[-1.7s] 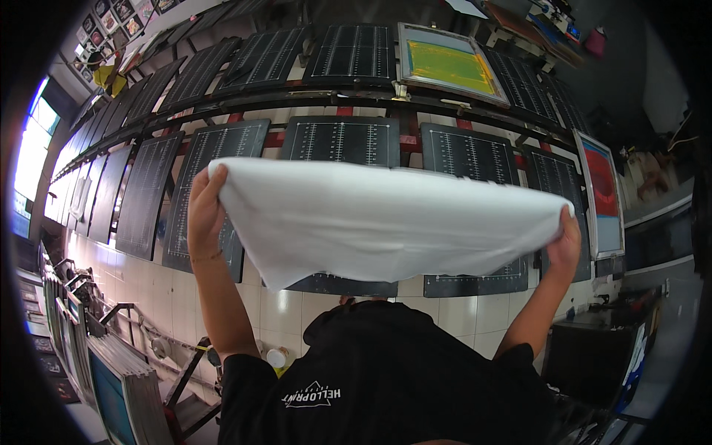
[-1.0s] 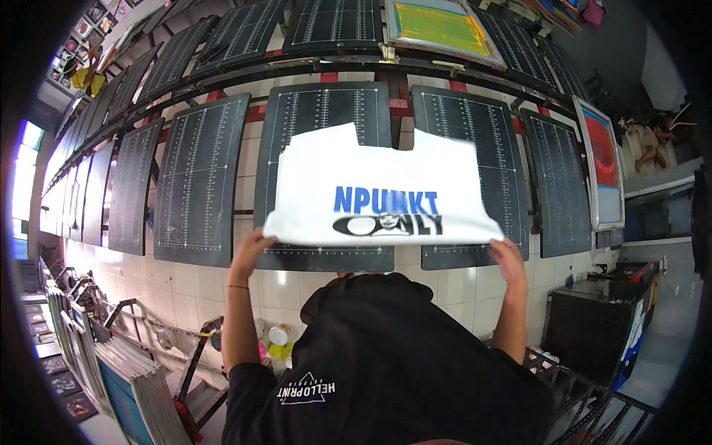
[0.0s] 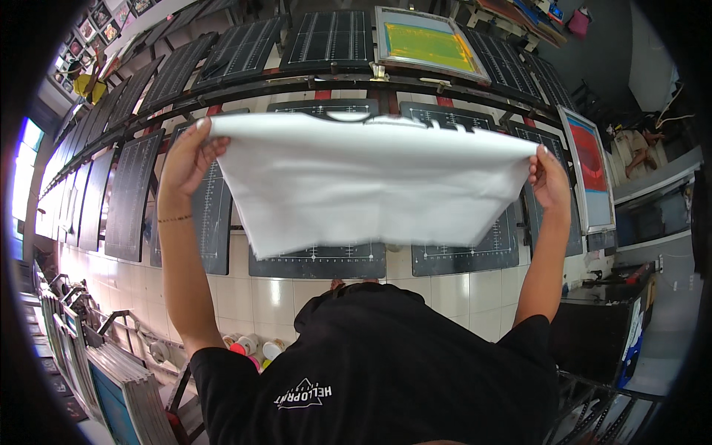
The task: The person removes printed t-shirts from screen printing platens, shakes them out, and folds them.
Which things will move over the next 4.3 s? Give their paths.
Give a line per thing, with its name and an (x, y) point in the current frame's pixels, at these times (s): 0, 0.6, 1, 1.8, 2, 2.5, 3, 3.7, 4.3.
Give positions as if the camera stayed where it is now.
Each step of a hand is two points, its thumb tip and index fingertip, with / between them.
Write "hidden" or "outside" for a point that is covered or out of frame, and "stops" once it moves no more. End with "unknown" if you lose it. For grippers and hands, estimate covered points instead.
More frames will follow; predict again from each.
white t-shirt with NPUNKT ONLY print: (376, 176) (374, 201) (357, 201) hidden hidden hidden hidden (376, 194) (376, 194)
left hand: (202, 121)/(215, 123) (274, 247)/(276, 247) (281, 249)/(282, 252) (153, 318)/(157, 314) (139, 311)/(144, 307) (100, 298)/(104, 296) (69, 267)/(72, 266) (63, 235)/(65, 235) (53, 210)/(56, 208)
right hand: (544, 147)/(539, 152) (479, 247)/(477, 246) (479, 238)/(484, 239) (157, 299)/(159, 293) (142, 295)/(146, 291) (90, 279)/(93, 279) (73, 240)/(77, 242) (76, 226)/(77, 229) (64, 218)/(66, 220)

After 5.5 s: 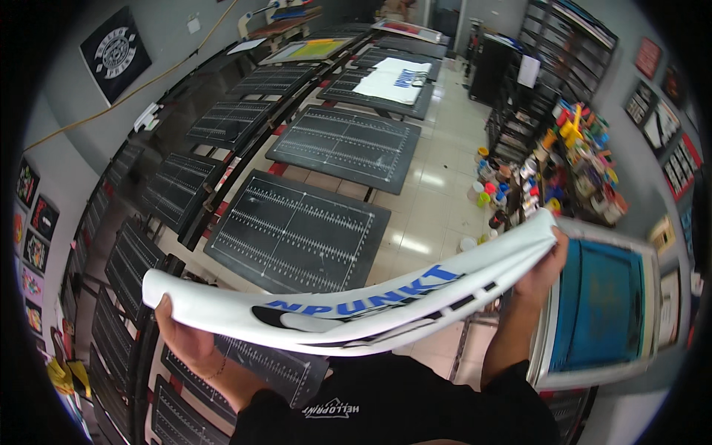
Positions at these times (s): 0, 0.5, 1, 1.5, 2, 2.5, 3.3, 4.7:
white t-shirt with NPUNKT ONLY print: (394, 80) (394, 80) (394, 80) (394, 80) (394, 80) (414, 76) (478, 18) (446, 4)
white t-shirt with NPUNKT ONLY print: (350, 311) (435, 103) (411, 51) (394, 71) (388, 97) (389, 81) (461, 22) outside
left hand: (162, 298)/(173, 277) (327, 86)/(332, 86) (356, 45)/(357, 48) (402, 93)/(401, 97) (402, 116)/(401, 128) (387, 60)/(379, 66) outside outside
right hand: (556, 228)/(541, 214) (545, 91)/(536, 86) (451, 20)/(454, 24) (422, 50)/(423, 53) (424, 70)/(424, 73) (418, 59)/(418, 63) (497, 14)/(494, 14) outside

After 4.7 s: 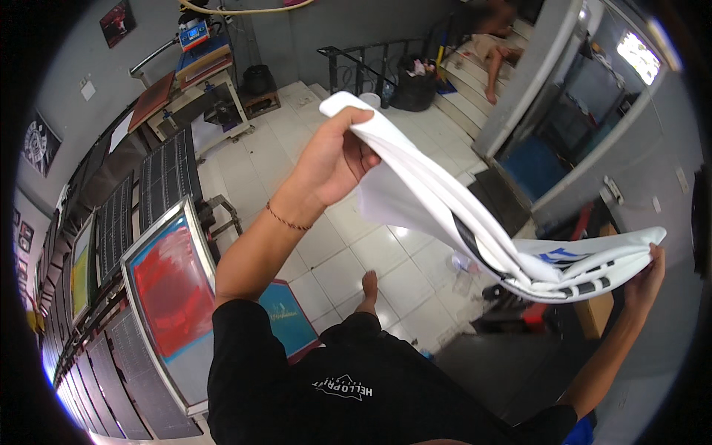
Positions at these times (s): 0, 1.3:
white t-shirt with NPUNKT ONLY print: (489, 265) (329, 42)
white t-shirt with NPUNKT ONLY print: (484, 234) (310, 49)
left hand: (367, 109)/(374, 117) (255, 74)/(253, 80)
right hand: (653, 244)/(644, 238) (346, 20)/(342, 21)

